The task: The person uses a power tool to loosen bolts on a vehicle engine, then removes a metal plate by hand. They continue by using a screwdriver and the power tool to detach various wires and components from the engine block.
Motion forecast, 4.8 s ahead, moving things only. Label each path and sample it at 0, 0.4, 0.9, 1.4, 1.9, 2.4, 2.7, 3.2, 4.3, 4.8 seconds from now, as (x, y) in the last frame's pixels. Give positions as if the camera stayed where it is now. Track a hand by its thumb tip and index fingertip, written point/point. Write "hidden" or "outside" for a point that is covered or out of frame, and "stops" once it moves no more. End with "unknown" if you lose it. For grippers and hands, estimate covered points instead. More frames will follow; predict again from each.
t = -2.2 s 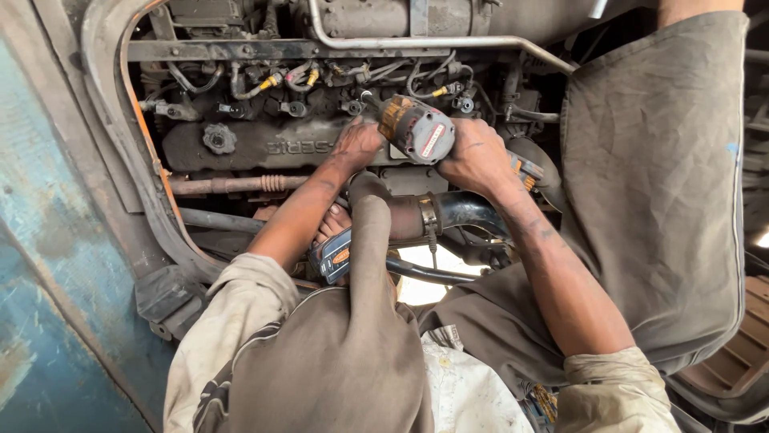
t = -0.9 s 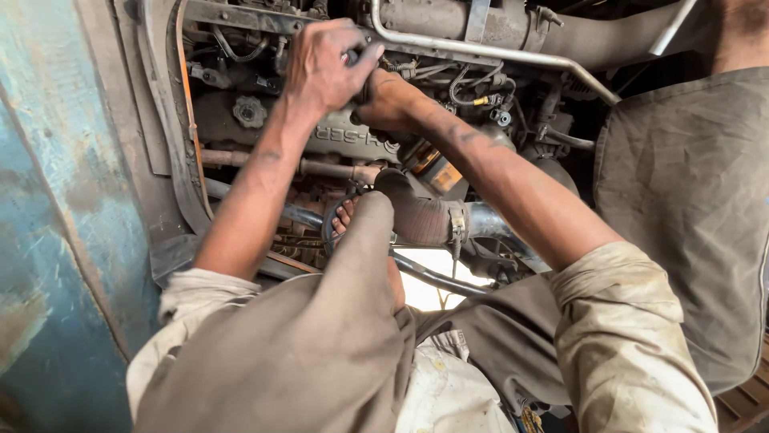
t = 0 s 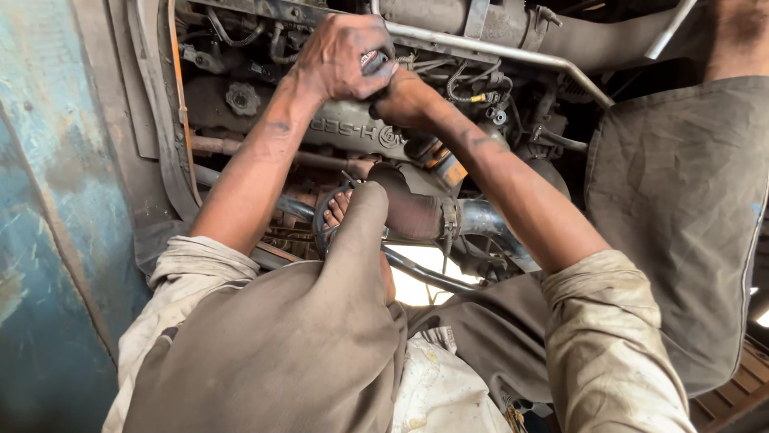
orange and grey cordless impact wrench: (384, 82) (384, 70) (386, 67) (385, 64) (389, 69) (379, 80) (383, 78) (372, 82) (289, 65) (256, 43)
left hand: (388, 64)/(380, 50) (393, 53)/(384, 39) (393, 51)/(385, 40) (395, 48)/(386, 41) (356, 81)/(349, 33) (334, 72)/(352, 59) (324, 79)/(341, 63) (326, 89)/(334, 79) (258, 66)/(262, 40) (260, 72)/(238, 35)
right hand: (377, 108)/(370, 95) (377, 101)/(374, 86) (376, 100)/(374, 77) (390, 100)/(386, 76) (395, 106)/(399, 96) (392, 116)/(399, 94) (391, 117)/(396, 98) (381, 120)/(393, 98) (302, 98)/(310, 70) (277, 87)/(291, 83)

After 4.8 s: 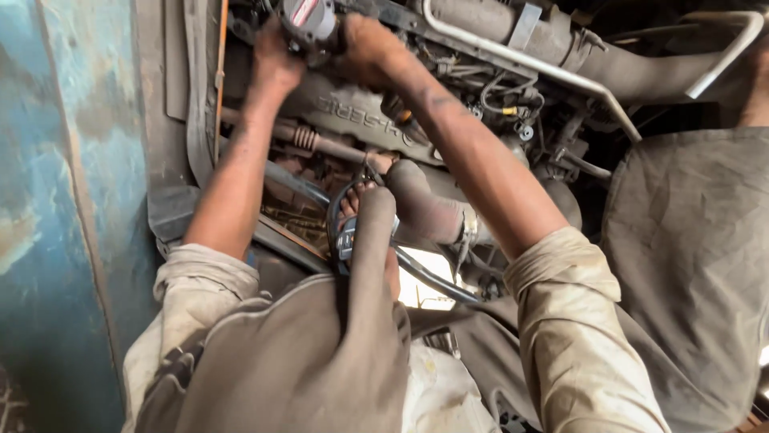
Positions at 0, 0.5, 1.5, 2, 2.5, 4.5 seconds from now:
orange and grey cordless impact wrench: (316, 24) (343, 28) (335, 36) (369, 26) (311, 67) (333, 61)
right hand: (331, 73)/(345, 71) (352, 77)/(357, 54) (352, 80)/(353, 58) (383, 69)/(388, 45) (345, 84)/(348, 60) (317, 83)/(324, 68)

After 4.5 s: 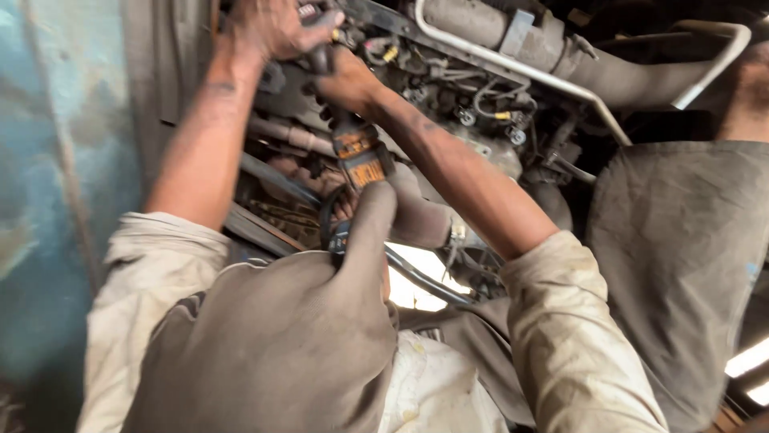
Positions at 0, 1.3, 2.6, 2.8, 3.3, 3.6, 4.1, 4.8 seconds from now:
orange and grey cordless impact wrench: (330, 72) (350, 39) (357, 58) (354, 59) (357, 56) (353, 50) (354, 62) (363, 118)
left hand: (332, 25)/(317, 3) (352, 18)/(340, 14) (362, 49)/(362, 20) (327, 38)/(340, 8) (328, 80)/(338, 41) (323, 72)/(335, 45) (320, 86)/(333, 36) (330, 126)/(330, 95)
right hand: (315, 93)/(322, 79) (352, 87)/(357, 73) (374, 90)/(374, 75) (376, 88)/(374, 72) (371, 88)/(375, 69) (372, 85)/(375, 64) (368, 103)/(376, 71) (388, 142)/(388, 113)

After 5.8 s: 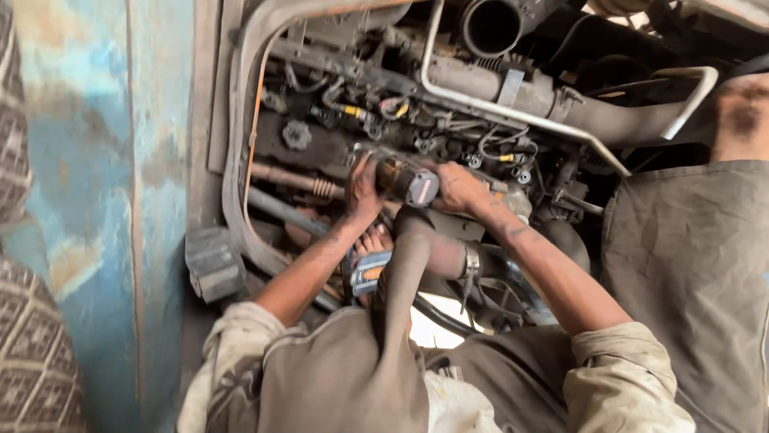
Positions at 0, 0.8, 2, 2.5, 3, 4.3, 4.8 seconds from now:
orange and grey cordless impact wrench: (411, 183) (413, 192) (396, 195) (394, 198) (391, 198) outside outside
left hand: (385, 189)/(375, 157) (371, 182)/(387, 159) (359, 172)/(374, 165) (357, 177)/(370, 166) (348, 175)/(369, 166) unknown
right hand: (430, 200)/(419, 166) (432, 211)/(421, 175) (410, 201)/(407, 175) (409, 205)/(405, 182) (408, 207)/(404, 183) outside unknown

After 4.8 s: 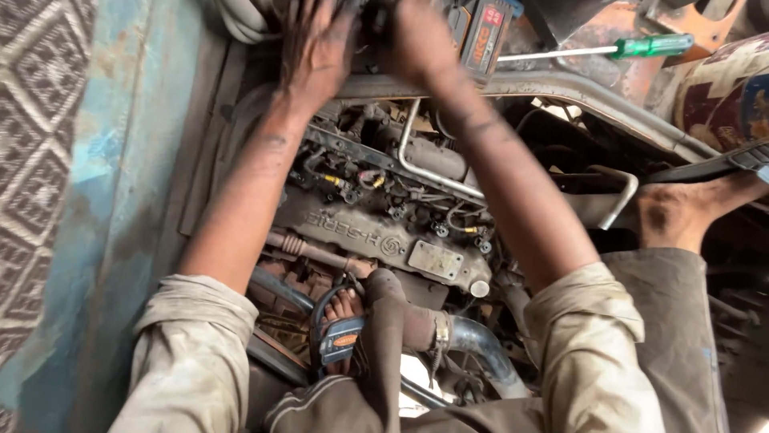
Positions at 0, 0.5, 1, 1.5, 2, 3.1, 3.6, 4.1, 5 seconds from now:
orange and grey cordless impact wrench: (408, 26) (452, 90) (452, 90) (452, 90) (452, 90) hidden hidden hidden hidden
yellow-handled screwdriver: hidden hidden hidden (298, 222) (269, 181) (282, 195) (279, 193) (285, 195) (271, 188)
left hand: (353, 28)/outside (300, 130)/(282, 93) (246, 146)/(211, 101) (243, 206)/(212, 154) (241, 196)/(215, 147) (242, 198)/(212, 156) (240, 195)/(214, 159) (239, 194)/(215, 156) (234, 194)/(206, 156)

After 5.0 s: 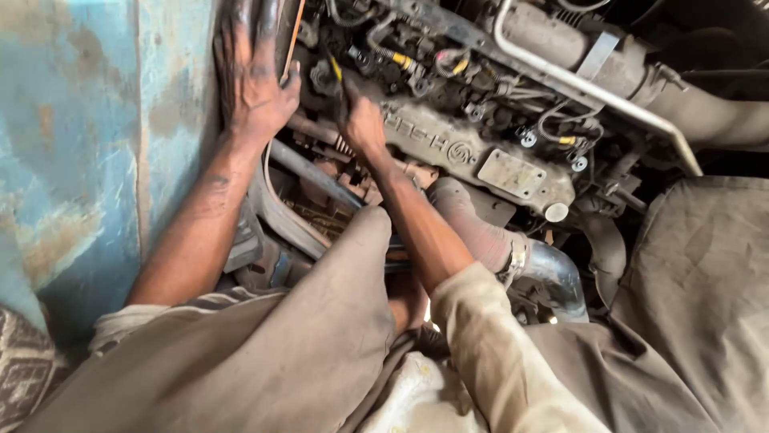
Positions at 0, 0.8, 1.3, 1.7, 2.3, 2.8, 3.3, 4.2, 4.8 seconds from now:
yellow-handled screwdriver: (336, 70) (343, 65) (349, 81) (348, 75) (349, 63) (354, 80) (334, 60) (356, 69) (359, 76)
right hand: (341, 96)/(344, 79) (352, 92)/(352, 78) (358, 106)/(358, 88) (359, 105)/(357, 83) (357, 88)/(365, 75) (360, 107)/(360, 100) (341, 86)/(343, 72) (350, 86)/(357, 67) (354, 93)/(361, 78)

